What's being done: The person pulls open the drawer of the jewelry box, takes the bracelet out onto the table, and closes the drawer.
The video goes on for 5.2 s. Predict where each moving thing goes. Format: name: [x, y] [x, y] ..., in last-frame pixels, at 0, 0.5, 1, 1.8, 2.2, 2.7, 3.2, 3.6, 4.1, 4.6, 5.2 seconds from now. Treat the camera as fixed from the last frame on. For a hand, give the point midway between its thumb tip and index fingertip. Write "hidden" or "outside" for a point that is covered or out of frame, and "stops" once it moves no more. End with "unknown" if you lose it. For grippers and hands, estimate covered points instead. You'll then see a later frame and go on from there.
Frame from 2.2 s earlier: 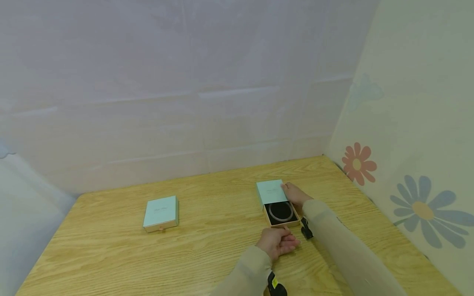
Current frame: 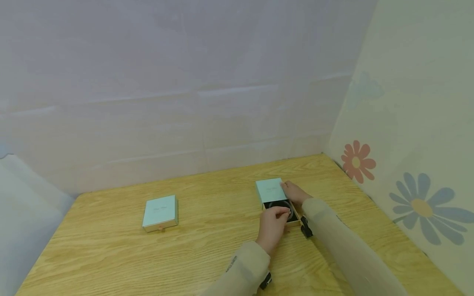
left hand: [295, 213] [293, 213] [294, 221] [291, 221] [292, 221] [294, 221] [295, 218] [291, 212] [285, 208] [281, 202] [272, 199]

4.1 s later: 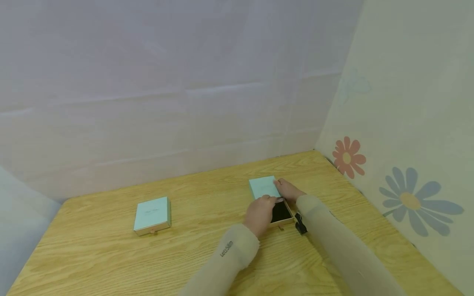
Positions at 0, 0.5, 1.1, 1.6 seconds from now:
left hand: [278, 206] [274, 200] [265, 197] [262, 202]

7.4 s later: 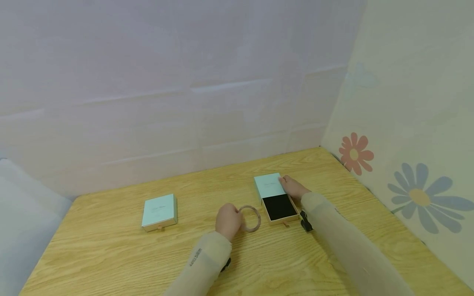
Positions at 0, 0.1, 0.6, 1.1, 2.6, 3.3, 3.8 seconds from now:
left hand: [246, 218] [246, 218] [242, 217] [247, 225] [251, 215] [261, 220] [267, 226]

